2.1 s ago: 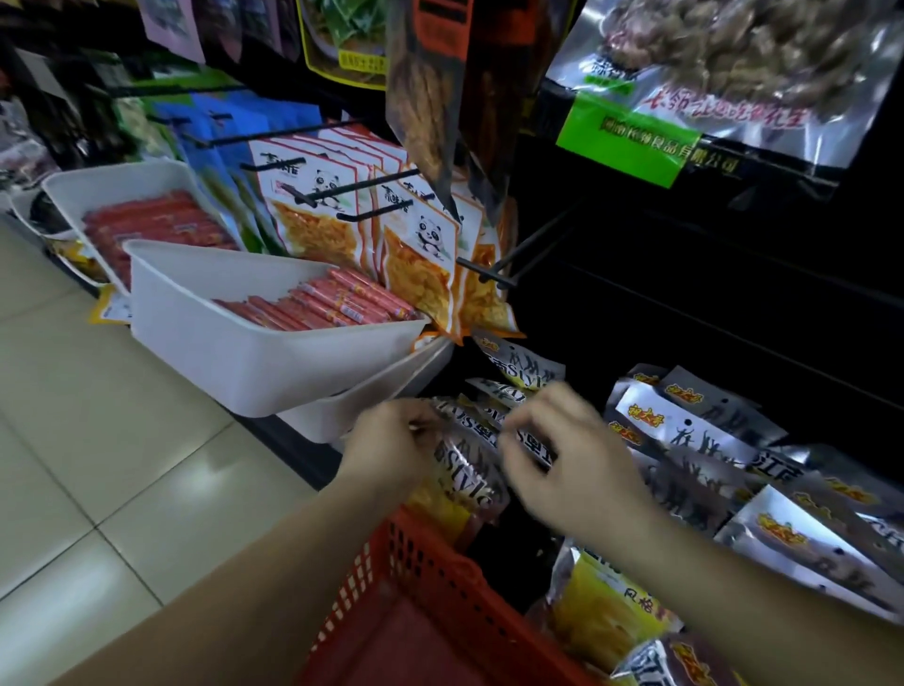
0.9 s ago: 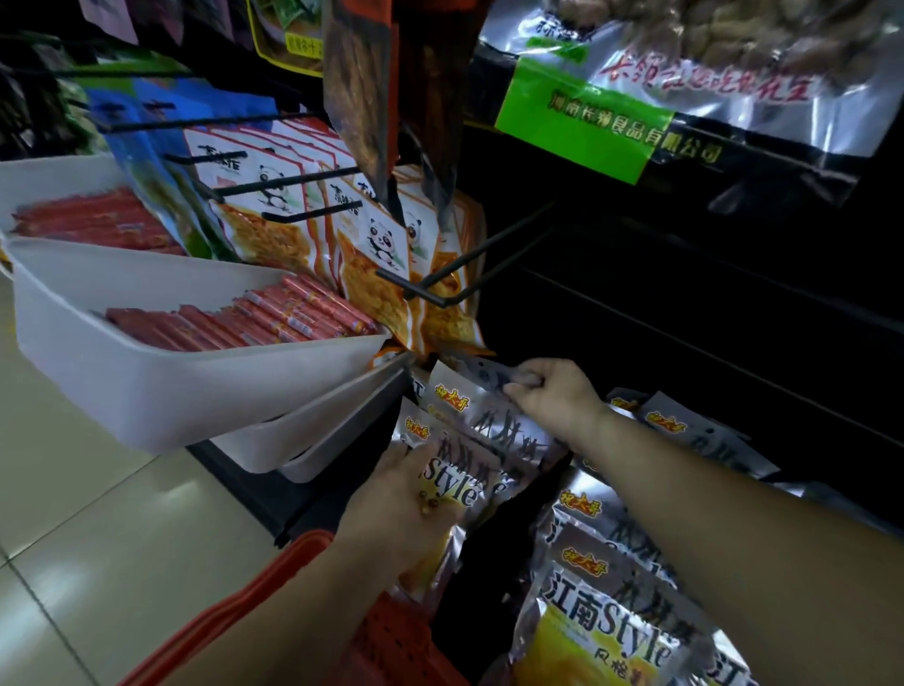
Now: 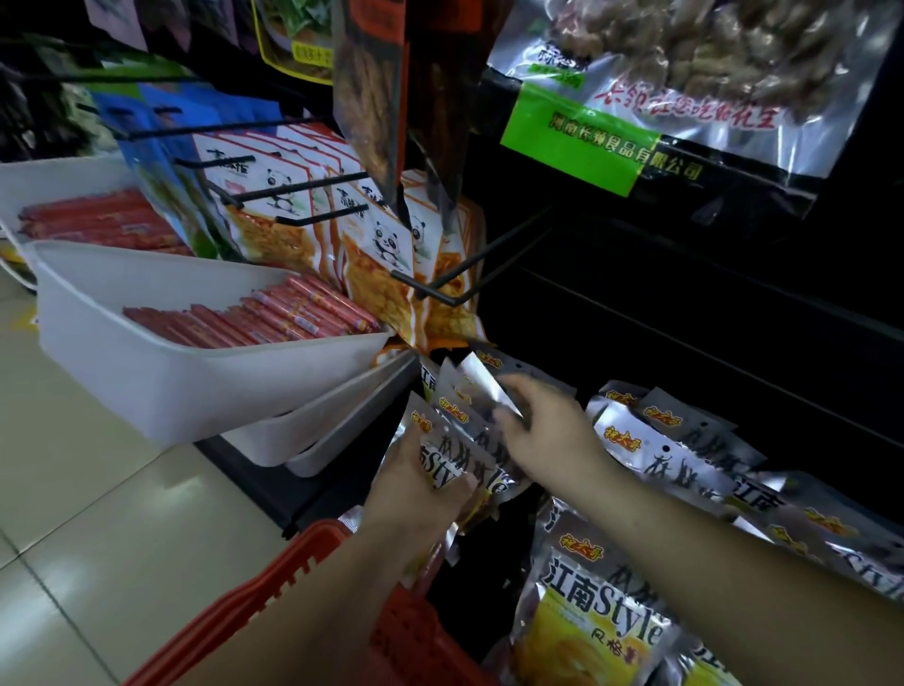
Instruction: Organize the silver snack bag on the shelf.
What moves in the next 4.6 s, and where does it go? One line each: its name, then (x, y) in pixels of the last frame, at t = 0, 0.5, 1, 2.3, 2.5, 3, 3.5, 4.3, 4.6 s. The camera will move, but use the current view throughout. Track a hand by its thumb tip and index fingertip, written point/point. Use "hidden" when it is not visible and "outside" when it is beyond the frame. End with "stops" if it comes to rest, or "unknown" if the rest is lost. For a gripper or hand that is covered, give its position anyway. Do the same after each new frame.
silver and yellow snack bag: (438, 481) (431, 488) (437, 491) (440, 501) (439, 501) (439, 503) (441, 504) (480, 496) (466, 504)
silver and yellow snack bag: (473, 431) (474, 455) (489, 459) (498, 467) (498, 467) (498, 467) (498, 467) (531, 469) (509, 468)
silver and yellow snack bag: (492, 393) (477, 407) (504, 407) (510, 408) (510, 408) (510, 408) (502, 402) (518, 404) (493, 412)
left hand: (472, 472)/(417, 415) (465, 484)/(416, 419) (457, 497)/(418, 422) (427, 483)/(414, 457) (426, 485)/(413, 459) (425, 485)/(412, 461) (428, 482)/(413, 456) (476, 486)/(462, 439) (459, 488)/(449, 437)
right hand: (497, 409)/(496, 374) (498, 416)/(500, 421) (530, 401)/(544, 357) (466, 357)/(473, 347) (475, 353)/(479, 367) (502, 364)/(500, 353) (512, 375)/(513, 402) (535, 427)/(545, 414) (517, 422)/(526, 430)

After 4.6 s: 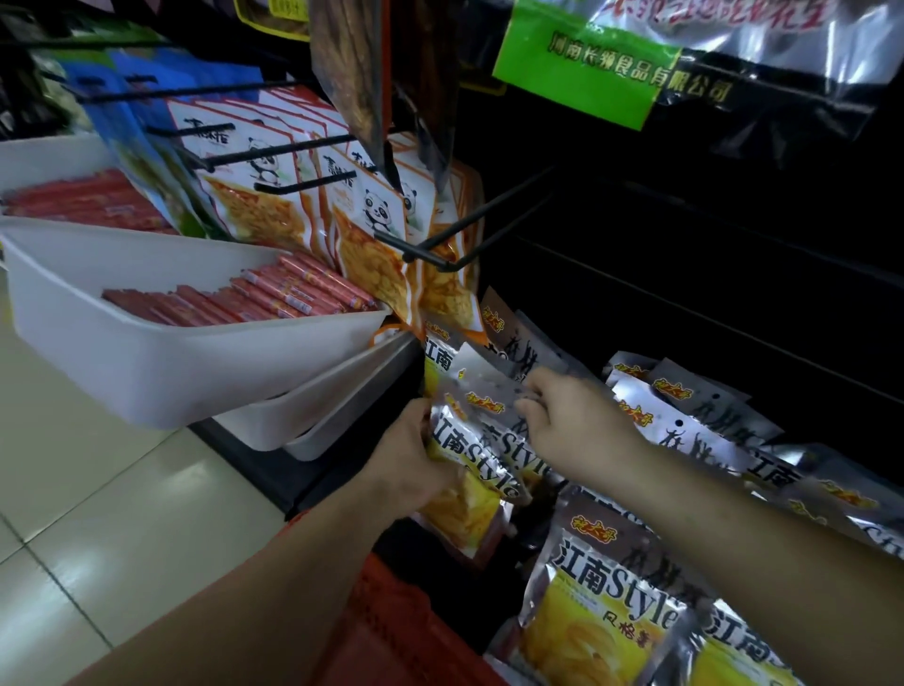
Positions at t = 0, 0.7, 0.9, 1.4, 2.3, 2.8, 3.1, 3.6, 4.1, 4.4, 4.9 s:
silver and yellow snack bag: (469, 484) (449, 471) (442, 459) (436, 463) (442, 452) (421, 472) (441, 454) (422, 483) (425, 440) (427, 475) (438, 478)
silver and yellow snack bag: (511, 446) (497, 462) (497, 462) (497, 462) (497, 462) (497, 462) (497, 462) (484, 450) (488, 468) (476, 404) (476, 404)
silver and yellow snack bag: (494, 389) (493, 399) (492, 402) (482, 394) (474, 364) stops
silver and yellow snack bag: (445, 354) (445, 354) (445, 354) (445, 354) (495, 346) (482, 342) (504, 347) stops
silver and yellow snack bag: (516, 337) (494, 343) (495, 329) (509, 345) stops
left hand: (462, 468)/(450, 416) (455, 441)/(440, 404) (444, 433)/(435, 402) (437, 424)/(418, 408) (435, 414)/(415, 391) (418, 430)/(398, 404) (432, 412)/(414, 381) (410, 481)/(412, 448) (409, 462)/(399, 423) (404, 477)/(397, 445) (421, 442)/(400, 444)
right hand: (519, 398)/(529, 407) (503, 355)/(506, 350) (494, 355)/(492, 368) (557, 368)/(557, 369) (542, 355)/(557, 358) (528, 337)/(541, 332) (544, 415)/(547, 401) (499, 484)/(477, 426) (473, 514)/(527, 472) (463, 515)/(493, 446) (462, 464)/(490, 456)

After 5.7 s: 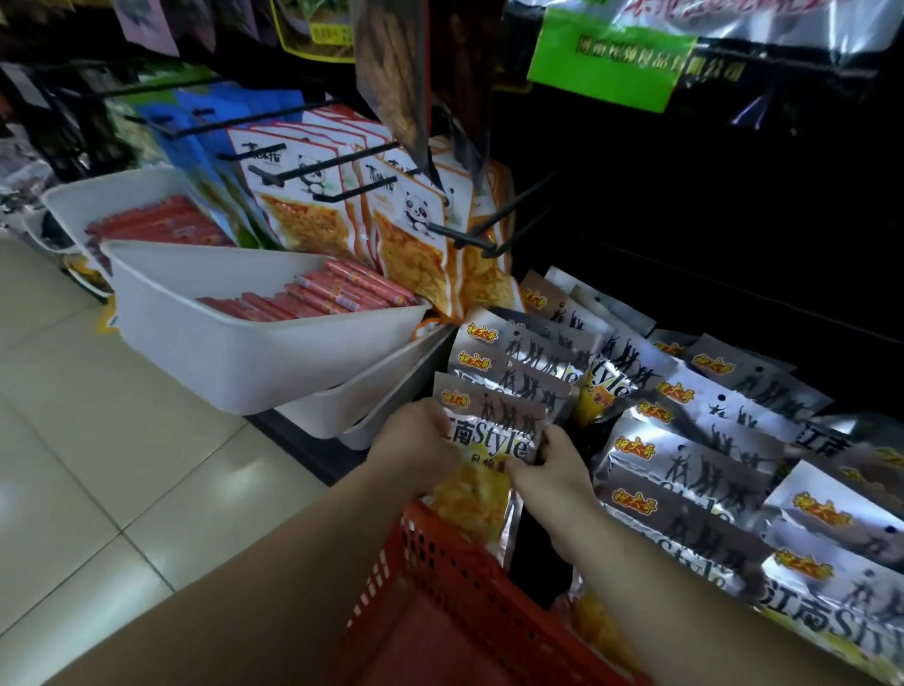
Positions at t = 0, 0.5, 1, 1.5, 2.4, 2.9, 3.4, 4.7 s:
silver and yellow snack bag: (477, 467) (488, 475) (486, 474) (484, 472) (486, 474) (489, 468) (488, 473) (503, 512)
silver and yellow snack bag: (582, 347) (582, 347) (582, 347) (568, 341) (585, 386) stops
silver and yellow snack bag: (605, 304) (605, 311) (576, 293) (572, 298) (579, 296) (574, 294) (579, 297) hidden
silver and yellow snack bag: (650, 573) (650, 573) (650, 573) (650, 573) (650, 573) (650, 573) (650, 573) (750, 570)
left hand: (449, 445)/(450, 426) (485, 393)/(485, 372) (479, 391)/(479, 362) (476, 392)/(483, 363) (477, 392)/(489, 367) (481, 395)/(496, 367) (485, 396)/(502, 369) (678, 452)/(673, 475)
right hand: (509, 456)/(531, 420) (649, 345)/(646, 313) (597, 296)/(586, 288) (581, 326)/(580, 306) (617, 317)/(614, 301) (600, 307)/(592, 311) (610, 319)/(605, 296) (784, 519)/(805, 511)

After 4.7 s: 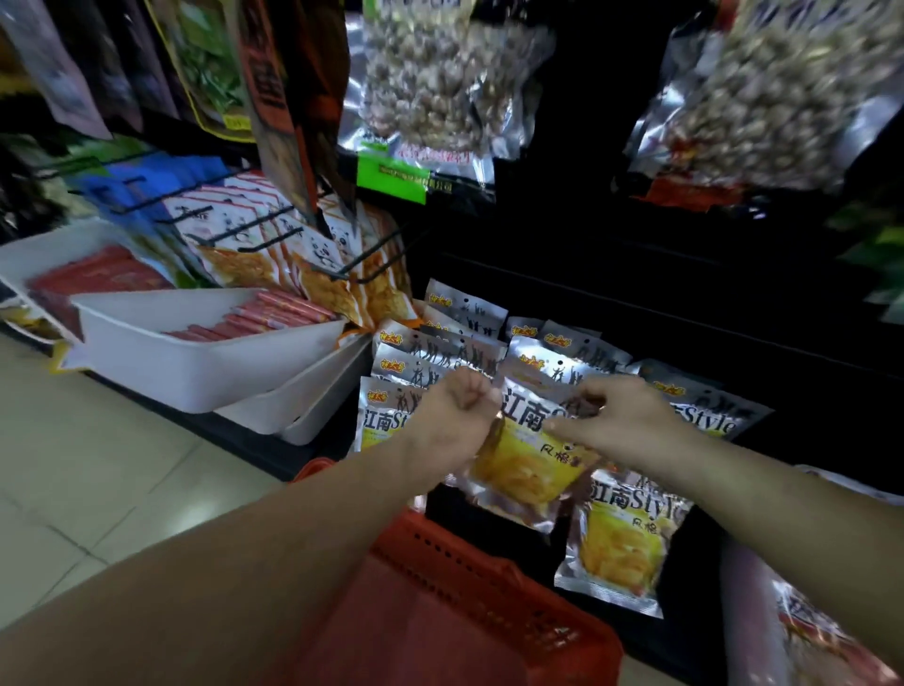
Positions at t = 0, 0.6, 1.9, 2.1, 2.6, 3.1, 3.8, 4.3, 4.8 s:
silver and yellow snack bag: (528, 450) (468, 549) (467, 384) (472, 384) (496, 426) (525, 467) (485, 466) (507, 448) (450, 464)
left hand: (494, 392)/(491, 405) (458, 486)/(434, 424) (401, 520)/(381, 398) (416, 535)/(393, 398) (465, 541)/(493, 459) (421, 440)/(403, 394) (386, 463)/(400, 396) (469, 582)/(426, 377) (449, 512)/(422, 403)
right hand: (541, 417)/(561, 413) (522, 446)/(530, 419) (556, 519)/(537, 349) (575, 497)/(544, 362) (484, 448)/(477, 349) (572, 458)/(529, 383) (536, 494)/(541, 364) (551, 446)/(552, 380) (522, 515)/(501, 424)

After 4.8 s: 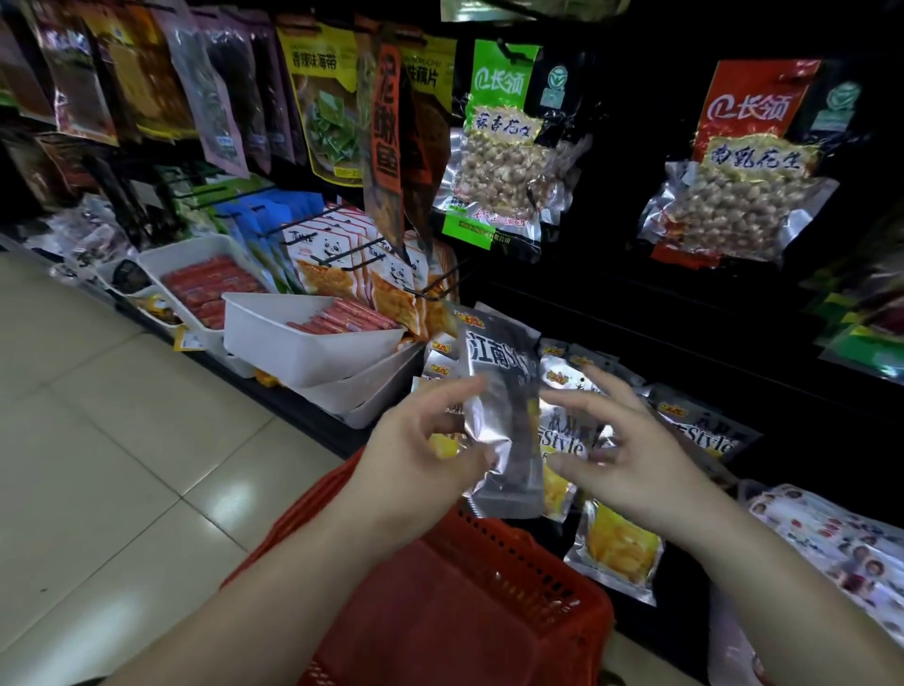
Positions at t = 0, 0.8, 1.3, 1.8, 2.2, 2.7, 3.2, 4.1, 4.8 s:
silver and yellow snack bag: (501, 413) (548, 472) (544, 452) (507, 518) (512, 519) (509, 521) (522, 495) stops
silver and yellow snack bag: (562, 453) (562, 453) (562, 453) (562, 453) (562, 453) (549, 401) (609, 306) (581, 395) (573, 377)
left hand: (497, 446)/(488, 376) (498, 414)/(484, 367) (532, 404)/(536, 405) (492, 509)/(498, 513) (502, 455)/(511, 451) (501, 432)/(513, 425) (498, 426)/(516, 423) (514, 411)/(509, 371) (502, 418)/(498, 371)
right hand: (541, 458)/(533, 396) (583, 443)/(580, 434) (559, 422)/(551, 426) (520, 508)/(515, 515) (552, 451)/(538, 445) (570, 429)/(570, 421) (582, 396)/(563, 398) (556, 424)/(557, 390) (570, 440)/(575, 373)

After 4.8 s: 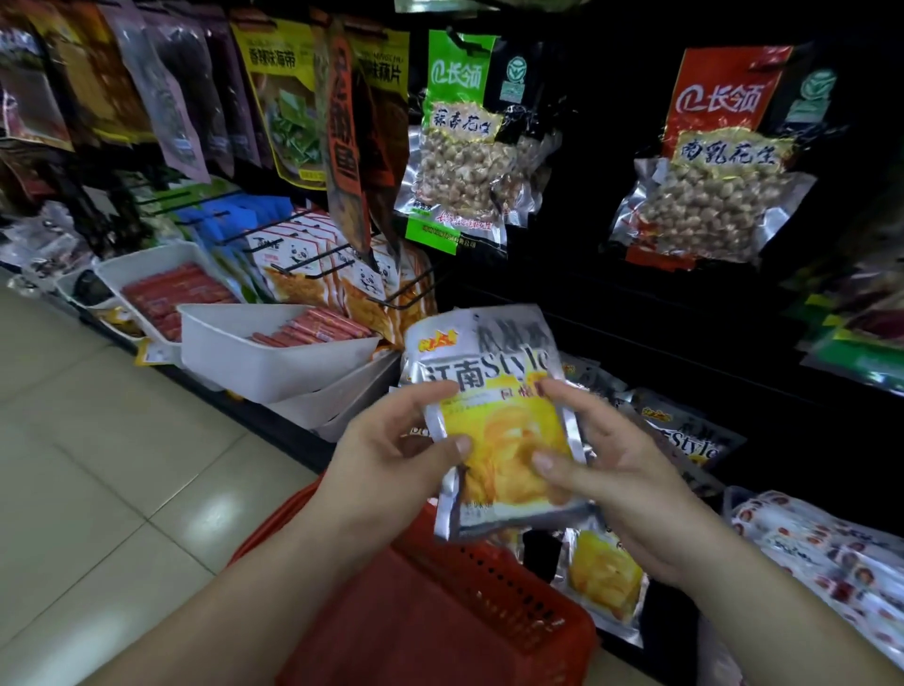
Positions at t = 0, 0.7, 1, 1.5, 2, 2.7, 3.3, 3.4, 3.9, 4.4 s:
silver and yellow snack bag: (494, 421) (490, 406) (511, 422) (508, 465) (531, 403) (541, 446) (507, 462) (508, 457) (556, 407) (590, 424)
left hand: (465, 438)/(459, 387) (468, 464)/(462, 386) (530, 511)/(544, 506) (462, 440)/(451, 385) (482, 480)/(471, 404) (546, 544)/(564, 531) (468, 434)/(475, 424) (472, 433)/(479, 427) (490, 422)/(512, 409) (512, 449)/(526, 428)
right hand: (536, 463)/(542, 387) (540, 456)/(541, 398) (525, 438)/(513, 399) (540, 450)/(532, 394) (548, 487)/(560, 367) (531, 443)/(520, 388) (570, 405)/(612, 303) (528, 433)/(552, 333) (561, 384)/(554, 358) (612, 396)/(605, 357)

